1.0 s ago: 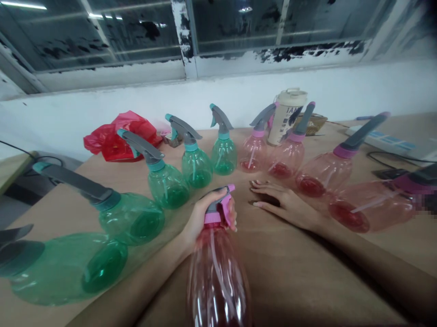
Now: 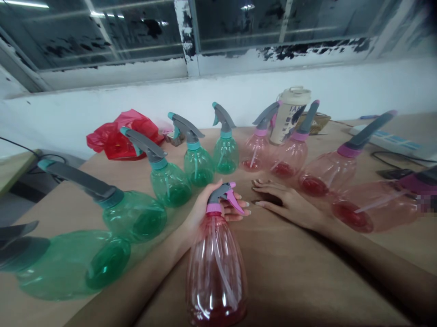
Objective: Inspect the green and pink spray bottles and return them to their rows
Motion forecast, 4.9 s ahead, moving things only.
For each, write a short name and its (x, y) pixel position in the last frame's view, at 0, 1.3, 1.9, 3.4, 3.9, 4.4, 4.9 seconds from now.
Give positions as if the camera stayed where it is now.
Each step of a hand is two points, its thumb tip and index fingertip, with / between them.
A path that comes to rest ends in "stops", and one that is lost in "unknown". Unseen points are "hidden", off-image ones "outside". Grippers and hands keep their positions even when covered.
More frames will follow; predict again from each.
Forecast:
pink spray bottle: (216, 256) (222, 265) (261, 260) hidden outside stops
green spray bottle: (66, 262) (66, 262) (66, 262) hidden (145, 296) (272, 306) (264, 233)
left hand: (223, 183)/(240, 198) (231, 185)/(233, 203) (322, 267)/(301, 202) unknown
right hand: (261, 206)/(252, 189) (260, 207)/(251, 191) outside/(255, 247) unknown

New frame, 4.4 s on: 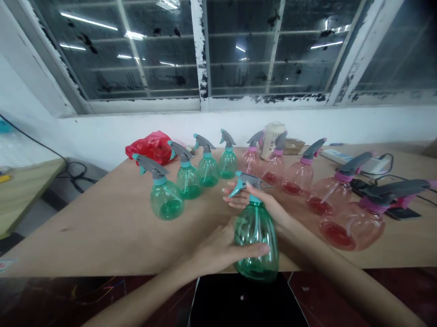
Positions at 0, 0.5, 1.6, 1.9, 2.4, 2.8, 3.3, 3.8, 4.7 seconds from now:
green spray bottle: (256, 234) (255, 213) (271, 216) (283, 217) (281, 218) (267, 219) (271, 222) (268, 221) (272, 221)
left hand: (268, 250)/(261, 217) (237, 209)/(240, 214) (224, 201)/(227, 196) (224, 202)/(227, 197) (225, 202)/(226, 197) (224, 201)/(224, 195) (224, 202)/(225, 195) (229, 206)/(227, 196) (233, 214)/(228, 194)
right hand: (246, 185)/(230, 186) (241, 184)/(234, 185) (253, 182)/(241, 185) (261, 183)/(249, 186) (260, 183)/(249, 186) (246, 184)/(237, 188) (246, 186)/(240, 191) (248, 183)/(239, 186) (249, 179)/(242, 186)

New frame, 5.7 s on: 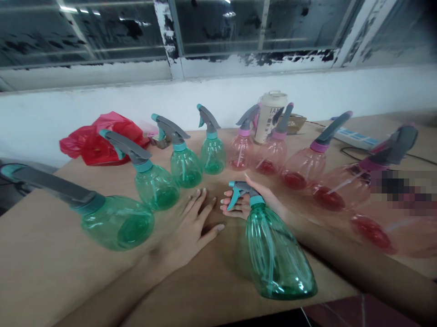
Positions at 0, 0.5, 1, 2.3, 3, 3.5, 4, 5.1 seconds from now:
green spray bottle: (275, 245) (273, 255) (273, 249) (179, 312) (74, 289) (76, 287) (60, 280) (60, 280)
green spray bottle: (113, 218) (113, 218) (113, 218) (113, 218) (116, 227) (144, 229) (231, 242) (273, 244)
left hand: (221, 229)/(215, 201) (221, 228)/(214, 199) (221, 227)/(214, 201) outside/(179, 258) outside/(34, 285) outside/(27, 280) outside/(152, 290) (230, 212)/(242, 217)
right hand: (244, 177)/(232, 191) (243, 181)/(240, 199) (246, 176)/(232, 193) unknown

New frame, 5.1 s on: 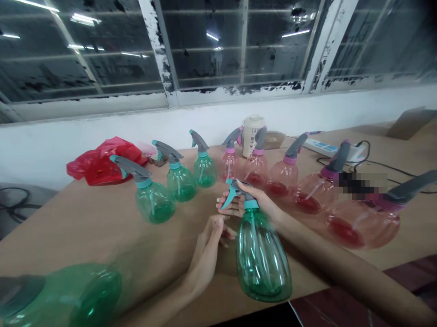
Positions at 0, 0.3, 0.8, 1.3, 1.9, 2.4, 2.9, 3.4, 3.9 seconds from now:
green spray bottle: (259, 247) (263, 247) (261, 250) (256, 249) (266, 253) (264, 251) (260, 246) (270, 254) (261, 243)
left hand: (220, 219)/(231, 224) (214, 212)/(225, 221) (228, 225)/(229, 218) (231, 240)/(227, 216) (235, 240)/(229, 216) (235, 241)/(228, 217) (233, 244)/(228, 218) (236, 242)/(233, 220) (236, 247)/(232, 221)
right hand: (237, 181)/(227, 193) (249, 174)/(238, 194) (250, 176)/(228, 195) (251, 179)/(237, 199) (249, 182)/(230, 199) (245, 185)/(240, 200) (246, 182)/(234, 190) (243, 188)/(242, 199) (248, 178)/(235, 189)

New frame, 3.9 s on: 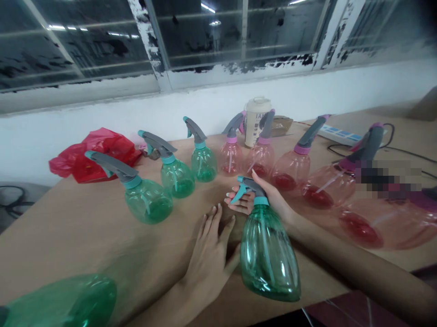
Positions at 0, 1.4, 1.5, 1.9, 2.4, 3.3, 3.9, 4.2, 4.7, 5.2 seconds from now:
green spray bottle: (268, 245) (243, 281) (223, 276) (187, 262) (130, 253) (108, 247) stops
green spray bottle: (146, 197) (146, 197) (146, 197) (146, 197) (146, 197) (146, 197) (156, 209) (197, 220) (210, 222) (229, 218)
left hand: (239, 247)/(234, 220) (251, 323)/(229, 238) (232, 318)/(211, 238) outside/(149, 272) outside (199, 315)/(199, 280) (199, 310)/(199, 275) (178, 287)/(182, 270) (167, 298)/(173, 279) (204, 229)/(205, 228)
right hand: (253, 173)/(237, 186) (228, 293)/(205, 254) (220, 304)/(200, 261) (190, 282)/(179, 243) (96, 291)/(121, 235) (138, 210)/(158, 198) (132, 214)/(153, 192) (186, 224)/(187, 202) (188, 209)/(183, 172) (218, 187)/(204, 184)

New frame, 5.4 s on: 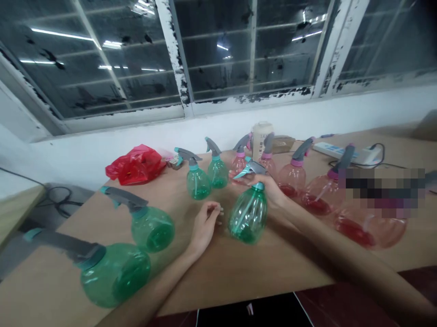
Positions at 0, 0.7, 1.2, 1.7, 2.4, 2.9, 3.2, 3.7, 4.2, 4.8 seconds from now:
green spray bottle: (249, 210) (252, 230) (261, 243) (254, 233) (262, 242) (260, 235) (261, 234) (260, 228) (259, 229) (253, 229)
left hand: (220, 207)/(219, 208) (224, 211)/(222, 208) (222, 209)/(224, 209) (220, 213)/(222, 207) (227, 219)/(222, 208) (229, 221)/(224, 209) (233, 224)/(229, 210) (235, 228)/(231, 212) stops
right hand: (249, 183)/(237, 176) (245, 194)/(233, 179) (243, 182)/(237, 194) (245, 178)/(234, 188) (243, 182)/(237, 194) (245, 181)/(234, 194) (245, 180)/(235, 193) (248, 179)/(240, 189) (249, 177)/(237, 188) (243, 178)/(232, 190)

